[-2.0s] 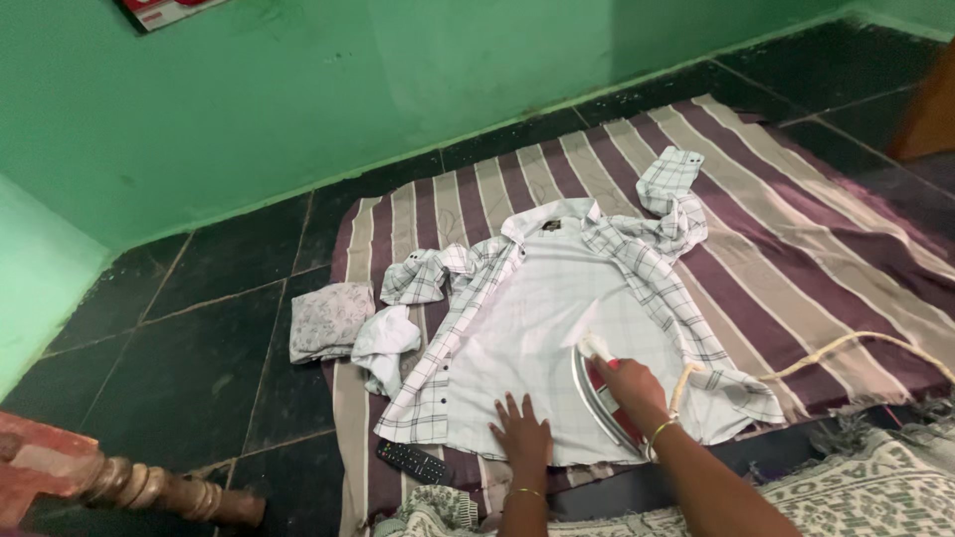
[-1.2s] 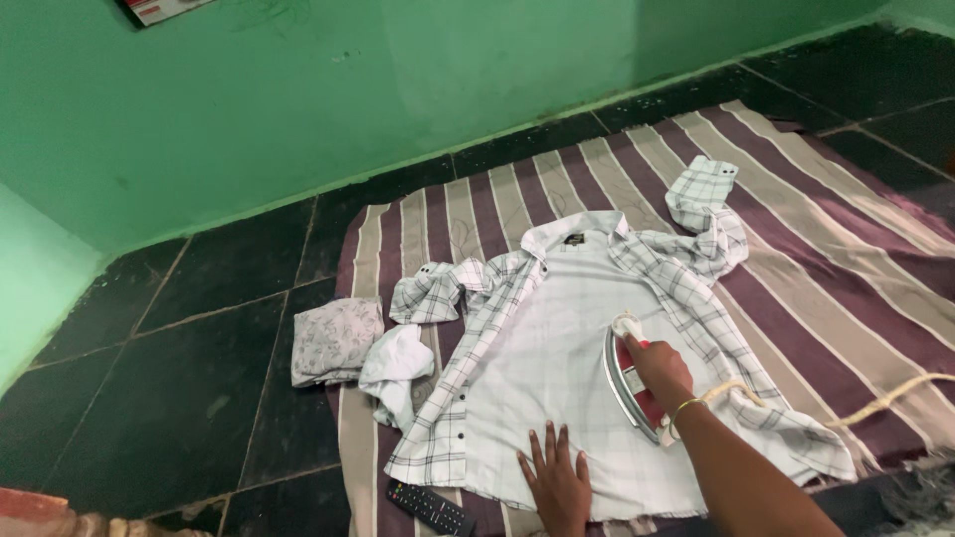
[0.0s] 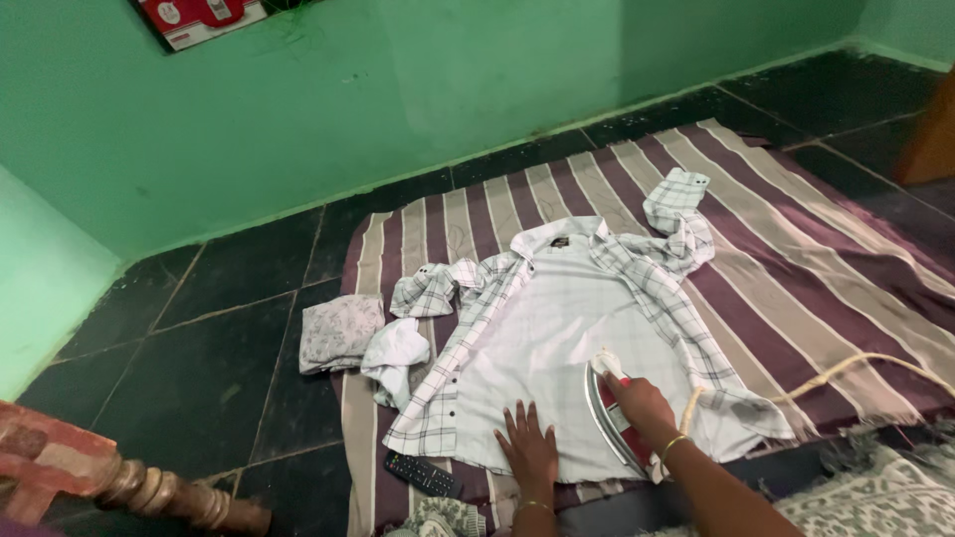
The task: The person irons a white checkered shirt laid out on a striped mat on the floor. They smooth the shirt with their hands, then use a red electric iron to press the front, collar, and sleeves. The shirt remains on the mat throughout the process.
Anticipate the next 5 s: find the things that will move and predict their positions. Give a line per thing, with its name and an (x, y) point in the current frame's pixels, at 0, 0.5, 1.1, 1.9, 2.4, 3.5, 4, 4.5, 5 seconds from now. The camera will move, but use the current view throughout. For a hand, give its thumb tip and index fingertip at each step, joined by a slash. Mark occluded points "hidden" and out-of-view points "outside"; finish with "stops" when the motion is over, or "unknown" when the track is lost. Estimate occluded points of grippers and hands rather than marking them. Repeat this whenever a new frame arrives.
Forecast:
red electric iron: (621, 418) (624, 425) (617, 385) (615, 359) (625, 409) (634, 358) (643, 382) (654, 437) (643, 407)
left hand: (551, 427)/(529, 402) (566, 425)/(546, 396) (533, 414)/(509, 394) (528, 416)/(506, 398) (538, 417)/(513, 395) (545, 413)/(524, 395) (550, 414)/(529, 391) (562, 419)/(541, 392) (566, 423)/(545, 396)
right hand: (608, 374)/(625, 397) (609, 386)/(628, 410) (607, 341)/(621, 367) (604, 319)/(617, 350) (617, 369)/(635, 394) (628, 314)/(641, 343) (637, 339)/(649, 369) (644, 389)/(662, 417) (635, 365)/(653, 396)

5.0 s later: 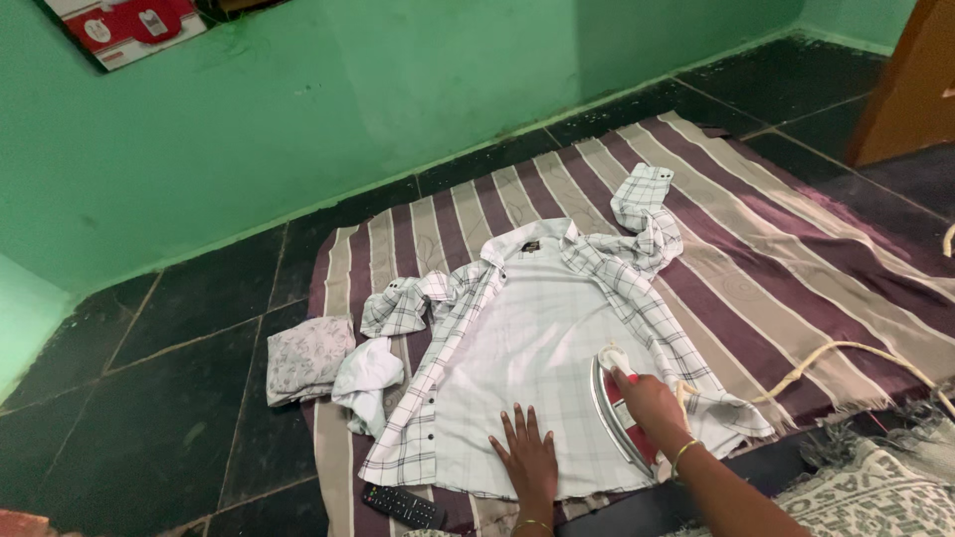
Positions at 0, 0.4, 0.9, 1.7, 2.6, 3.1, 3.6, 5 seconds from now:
red electric iron: (627, 412) (615, 379) (602, 351) (601, 415) (587, 428) (577, 398) (578, 404) (589, 399)
left hand: (550, 433)/(528, 406) (549, 433)/(529, 407) (544, 437)/(522, 410) (545, 436)/(523, 410) (525, 431)/(500, 411) (537, 443)/(513, 422) (475, 431)/(454, 408) (382, 457)/(368, 461)
right hand: (616, 369)/(636, 399) (604, 336)/(621, 369) (589, 310)/(604, 337) (583, 374)/(604, 396) (566, 390)/(584, 411) (560, 359)/(577, 381) (559, 370)/(581, 387) (568, 362)/(591, 381)

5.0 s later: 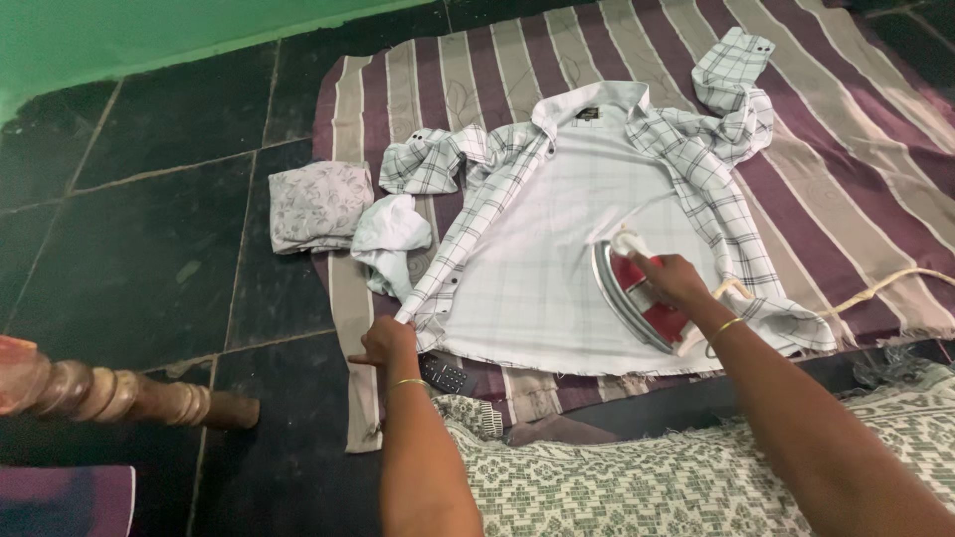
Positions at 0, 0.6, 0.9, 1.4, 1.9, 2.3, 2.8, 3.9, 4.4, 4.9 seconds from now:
red electric iron: (645, 295) (608, 325) (564, 333) (569, 332) (649, 310) (669, 312) (668, 266) (672, 296) (678, 272) (678, 272)
left hand: (411, 325)/(396, 327) (398, 330)/(390, 327) (422, 314)/(410, 302) (455, 322)/(437, 303) (577, 370)/(577, 361) (545, 341)/(531, 313) (576, 309)/(557, 280) (578, 314)/(562, 287) (577, 328)/(564, 295) (665, 296)/(668, 280)
right hand: (633, 255)/(648, 278) (589, 312)/(602, 310) (542, 318)/(560, 316) (546, 309)/(564, 309) (640, 269)/(645, 292) (670, 262)/(673, 282) (672, 220)/(674, 241) (676, 253)/(678, 269) (776, 253)/(776, 254) (793, 302)/(782, 299)

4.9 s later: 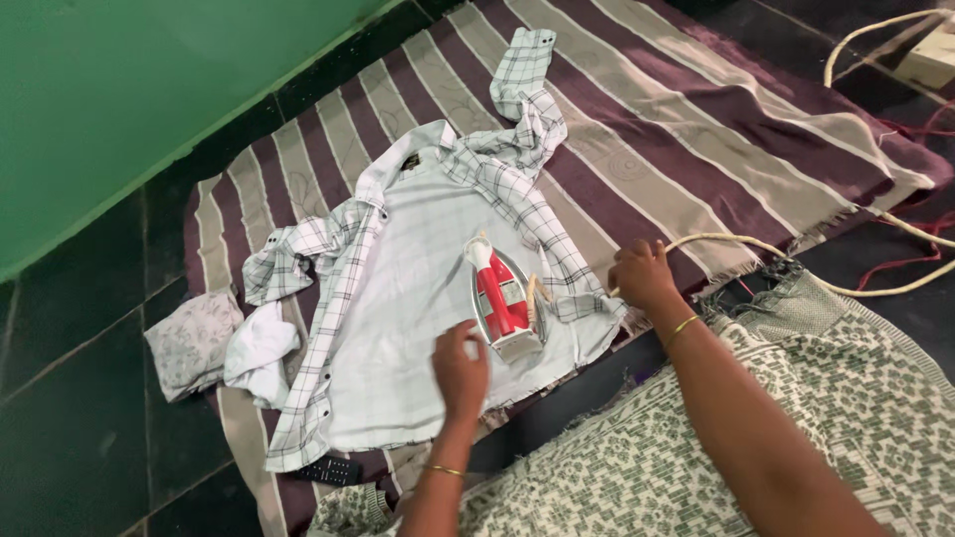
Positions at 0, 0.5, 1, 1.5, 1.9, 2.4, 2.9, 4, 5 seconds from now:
red electric iron: (503, 300) (503, 300) (503, 300) (503, 300) (481, 314) (473, 309) (463, 320) (470, 318) (511, 358)
left hand: (477, 340)/(472, 325) (647, 330)/(579, 303) (667, 351)/(681, 339) (536, 403)/(533, 393) (413, 398)/(415, 403) (401, 402)/(390, 441) (395, 389)/(395, 395) (370, 406)/(342, 402) (445, 384)/(414, 369)
right hand: (620, 283)/(613, 282) (639, 218)/(637, 209) (657, 243)/(653, 237) (576, 266)/(575, 255) (470, 319)/(466, 297) (463, 297)/(462, 283) (404, 424)/(405, 399) (478, 294)/(479, 279) (497, 321)/(521, 317)

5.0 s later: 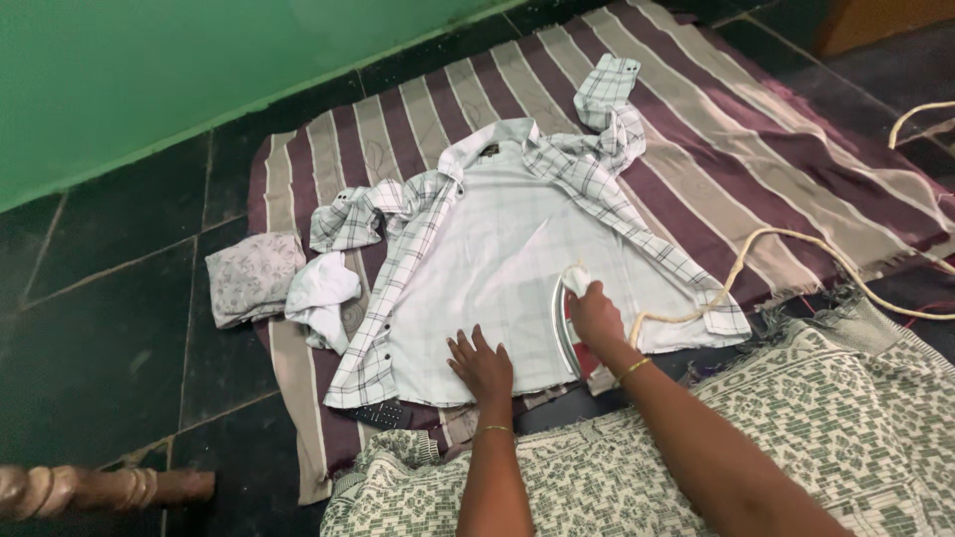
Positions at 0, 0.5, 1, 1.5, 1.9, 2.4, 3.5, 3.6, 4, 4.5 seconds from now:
red electric iron: (583, 328) (578, 327) (571, 302) (573, 262) (569, 265) (583, 271) (580, 225) stops
left hand: (501, 347)/(474, 326) (501, 350)/(473, 325) (499, 348)/(473, 324) (494, 343)/(475, 321) (496, 339)/(476, 321) (501, 294)/(481, 280) (537, 146)/(552, 129) (537, 145)/(553, 125) (550, 131)/(550, 134) (558, 94)/(553, 92)
right hand: (570, 295)/(590, 297) (567, 289)/(585, 295) (565, 265)/(585, 272) (567, 229)/(586, 235) (559, 235)/(577, 235) (566, 237)/(585, 251) (564, 231)/(583, 242) stops

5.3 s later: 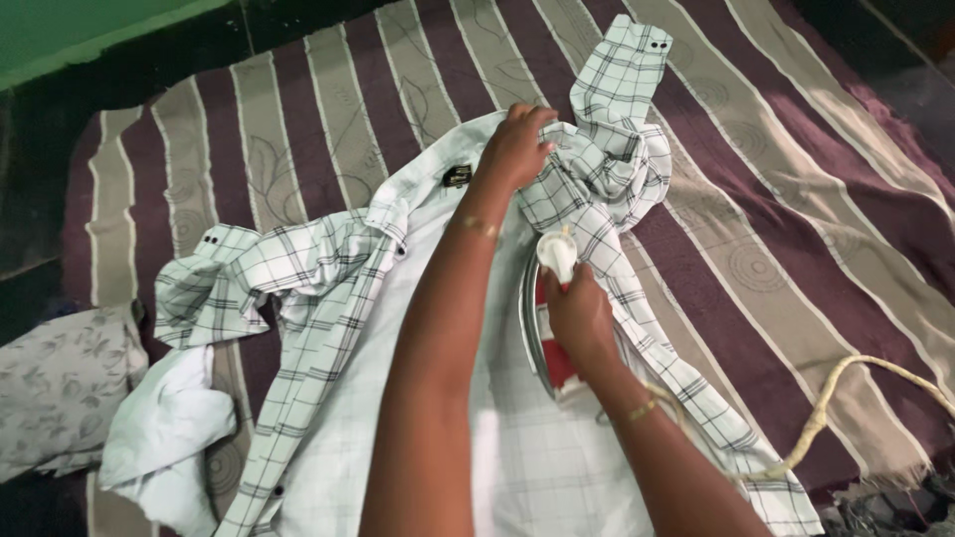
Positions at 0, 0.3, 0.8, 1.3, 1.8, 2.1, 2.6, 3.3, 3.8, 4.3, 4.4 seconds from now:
red electric iron: (561, 316) (555, 300) (561, 382) (542, 360) (530, 291) (540, 266) (543, 301) (565, 394) (526, 307) (517, 296) (519, 294)
left hand: (548, 145)/(549, 116) (436, 274)/(422, 243) (444, 398)/(411, 331) (436, 393)/(407, 324) (437, 387)/(407, 319) (444, 390)/(413, 316) (447, 382)/(418, 313) (459, 383)/(426, 313) (376, 264)/(375, 260) (369, 194)/(370, 184) (369, 191)/(371, 179)
right hand: (547, 272)/(568, 284) (541, 248)/(562, 257) (540, 332)/(562, 335) (524, 302)/(546, 312) (515, 239)/(535, 248) (524, 209)/(545, 221) (525, 249)/(551, 256) (548, 351)/(568, 357) (510, 256)/(536, 259) (503, 256)/(529, 273) (504, 254)/(530, 271)

